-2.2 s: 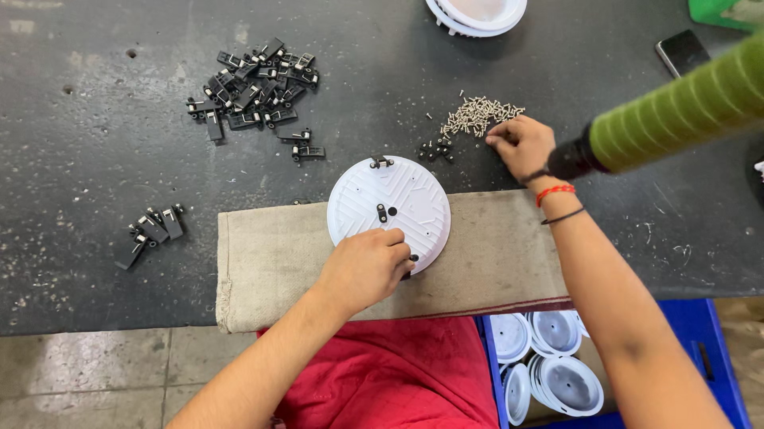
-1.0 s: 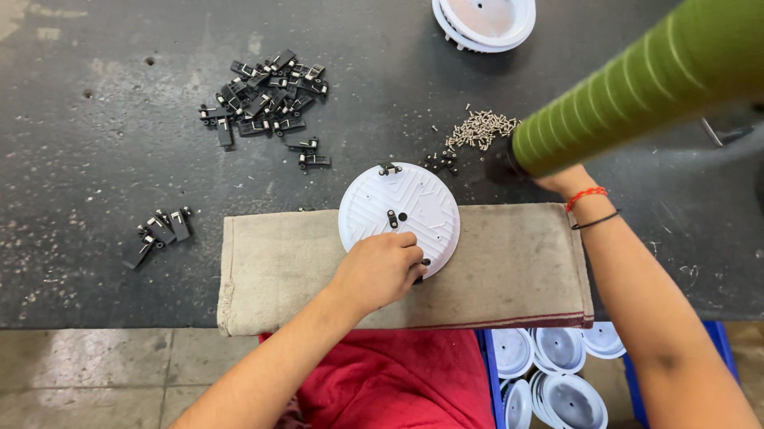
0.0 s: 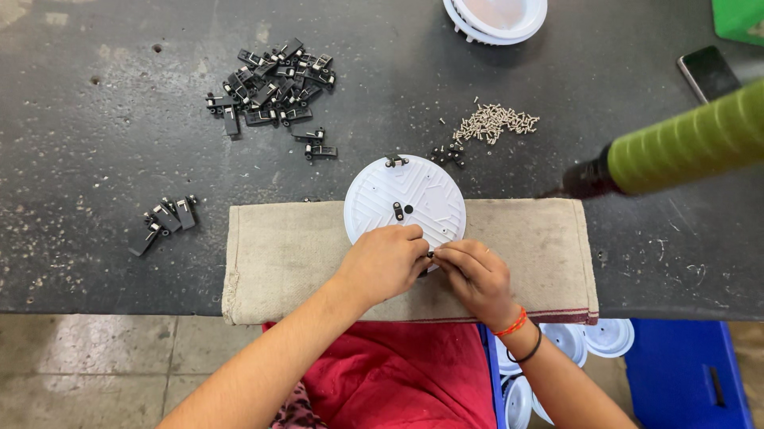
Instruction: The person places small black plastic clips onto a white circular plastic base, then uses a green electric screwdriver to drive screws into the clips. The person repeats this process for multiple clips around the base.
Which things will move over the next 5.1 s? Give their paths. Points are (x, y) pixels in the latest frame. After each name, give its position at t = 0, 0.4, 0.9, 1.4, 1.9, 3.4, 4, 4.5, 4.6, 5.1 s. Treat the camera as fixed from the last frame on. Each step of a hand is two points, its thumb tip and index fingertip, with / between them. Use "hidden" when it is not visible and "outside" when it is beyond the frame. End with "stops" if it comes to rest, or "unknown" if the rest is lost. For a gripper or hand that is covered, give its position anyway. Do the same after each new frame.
green electric screwdriver: (674, 148) (674, 148) (640, 233) (619, 252) (611, 260) (607, 213) (675, 117) stops
black plastic clip: (426, 262) (428, 260) (428, 260) (429, 260) (429, 260) (421, 259) (442, 264) stops
left hand: (427, 263)/(414, 260) (425, 263)/(414, 260) (428, 264)/(414, 259) (429, 263)/(416, 259) (427, 263)/(416, 260) (409, 277)/(415, 246) (435, 279)/(414, 237) stops
right hand: (441, 261)/(440, 251) (463, 268)/(454, 249) (596, 214)/(635, 195) (528, 235)/(554, 228) (524, 239)/(550, 235) (503, 231)/(527, 210) (650, 188)/(572, 182) (489, 139)/(490, 132) (490, 140)/(490, 132) (484, 149)/(481, 139)

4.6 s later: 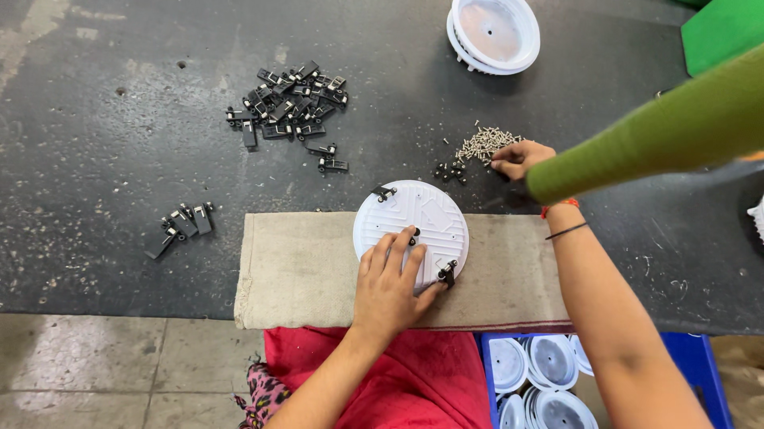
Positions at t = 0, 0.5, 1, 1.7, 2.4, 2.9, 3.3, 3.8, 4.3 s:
green electric screwdriver: (651, 137) (651, 137) (651, 137) (651, 137) (651, 137) (634, 175) (619, 261) (615, 269) (603, 293)
left hand: (436, 287)/(421, 246) (438, 286)/(421, 247) (438, 288)/(421, 247) (438, 288)/(421, 247) (438, 289)/(420, 249) (448, 288)/(399, 223) stops
right hand: (490, 160)/(490, 153) (486, 168)/(482, 159) (490, 172)/(490, 167) (452, 283)/(448, 277) (482, 241)/(487, 225) (558, 188)/(584, 163) (538, 259)/(560, 236) (514, 263)/(538, 244) (486, 272)/(512, 253)

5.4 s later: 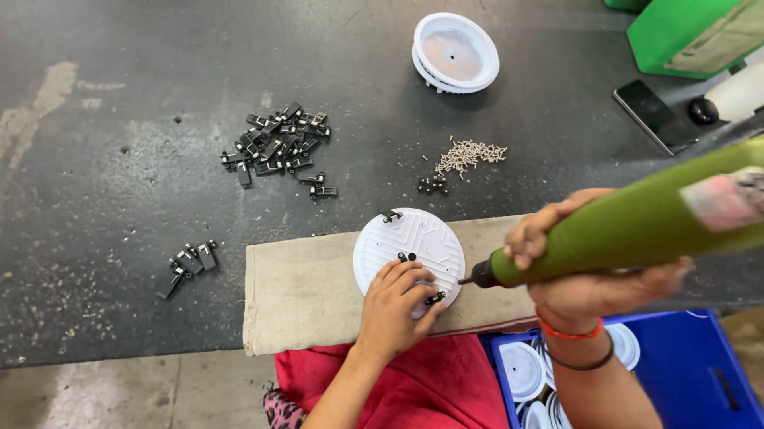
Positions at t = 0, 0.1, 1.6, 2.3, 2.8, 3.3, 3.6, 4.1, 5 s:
green electric screwdriver: (627, 224) (613, 236) (613, 298) (604, 225) (596, 264) (570, 284) (569, 252) (579, 264) (597, 162)
black plastic clip: (434, 298) (435, 298) (432, 299) (433, 300) (371, 271) (372, 272) (373, 272) (374, 272) (275, 253)
left hand: (441, 305)/(432, 295) (444, 300)/(430, 296) (443, 303)/(425, 298) (444, 307)/(428, 297) (380, 262)/(369, 263) (384, 263)/(371, 265) (386, 264)/(374, 265) (386, 265)/(374, 265) (257, 227)/(238, 219)
right hand: (691, 269)/(567, 225) (650, 274)/(542, 233) (638, 344)/(541, 268) (642, 263)/(531, 224) (627, 311)/(524, 259) (558, 281)/(484, 268) (603, 283)/(500, 253) (604, 305)/(513, 255) (516, 275)/(511, 264)

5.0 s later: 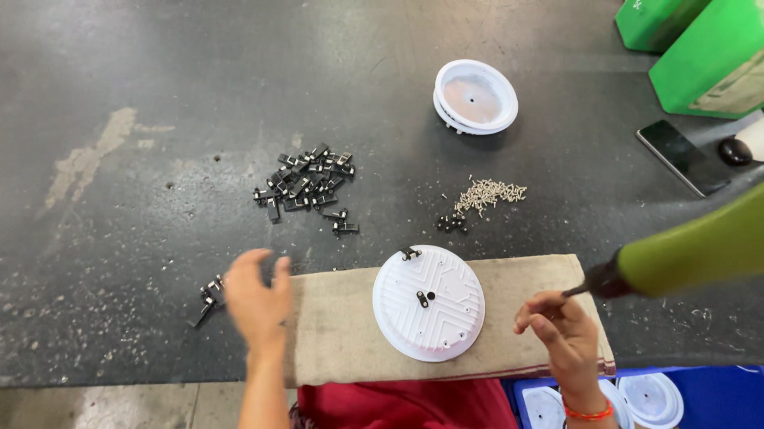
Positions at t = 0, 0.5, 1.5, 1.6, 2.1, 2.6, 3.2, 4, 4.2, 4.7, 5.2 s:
white circular plastic base: (429, 303) (427, 300) (419, 284) stops
black plastic clip: (298, 288) (246, 276) stops
black plastic clip: (345, 228) (345, 232) (427, 348) (429, 349) (431, 358) (437, 364) (437, 402) (449, 369) (444, 384) (444, 419) (441, 352)
left hand: (282, 262)/(266, 254) (349, 237)/(340, 221) (419, 351)/(419, 341) (420, 355)/(418, 343) (420, 360)/(416, 362) (423, 355)/(431, 366) (429, 407)/(435, 403) (433, 355)/(446, 365) (428, 387)/(439, 387) outside/(442, 425) (430, 343)/(420, 338)
right hand: (536, 320)/(531, 308) (441, 351)/(450, 327) (445, 349)/(440, 339) (447, 353)/(442, 341) (444, 355)/(440, 353) (449, 370)/(441, 378) (447, 404)/(451, 412) (459, 372)/(450, 374) (454, 386)/(447, 394) (454, 422)/(454, 426) (430, 359)/(441, 359)

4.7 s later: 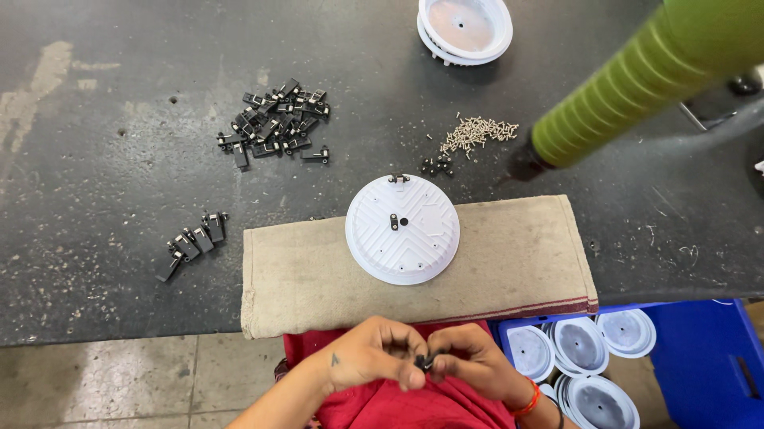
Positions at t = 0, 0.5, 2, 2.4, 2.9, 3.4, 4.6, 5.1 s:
black plastic clip: (425, 361) (424, 297) hidden hidden (419, 282) (418, 282) (429, 274) (431, 274)
left hand: (419, 375)/(422, 367) (413, 289)/(403, 285) (430, 254)/(431, 255) (438, 258)/(438, 256) (415, 271)/(407, 270) (411, 274)/(404, 274) (425, 277)/(416, 273) (425, 277)/(417, 274)
right hand: (435, 363)/(435, 367) (412, 305)/(425, 304) (398, 318)/(405, 294) (384, 329)/(416, 309) (436, 301)/(428, 280) (431, 266)/(428, 262) (466, 150)/(463, 128) (466, 156)/(465, 150)

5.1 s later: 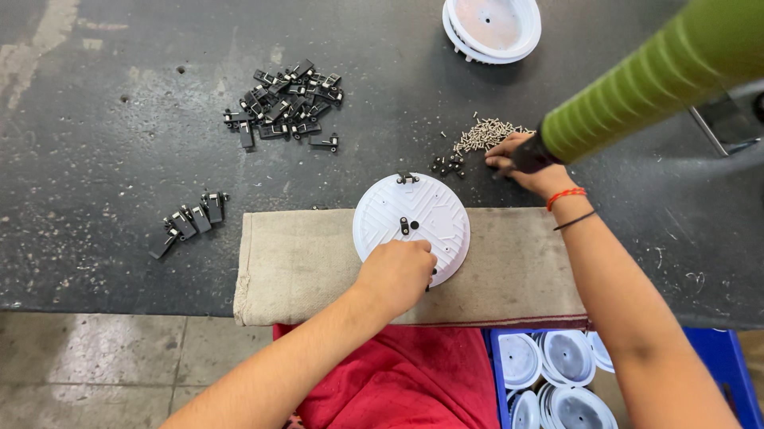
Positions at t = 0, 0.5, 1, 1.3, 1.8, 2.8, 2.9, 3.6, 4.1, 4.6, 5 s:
green electric screwdriver: (639, 86) (639, 86) (639, 86) (639, 86) (720, 44) (638, 274) (629, 275) (629, 289) (628, 294) (621, 231) (692, 199)
left hand: (425, 279)/(418, 275) (421, 267)/(419, 268) (423, 270)/(419, 269) (421, 273)/(417, 272) (420, 271)/(414, 267) (424, 268)/(425, 269) (423, 268)/(425, 269) (429, 267)/(429, 269) (429, 269)/(429, 272) (413, 284)/(416, 269) (436, 282)/(432, 269)
right hand: (480, 159)/(480, 153) (467, 261)/(462, 247) (447, 287)/(438, 275) (636, 211)/(617, 172) outside/(666, 55) (521, 265)/(547, 247) (513, 268)/(540, 249) (513, 267)/(541, 249) (495, 267)/(522, 252) (490, 245)/(512, 228) (591, 259)/(565, 220)

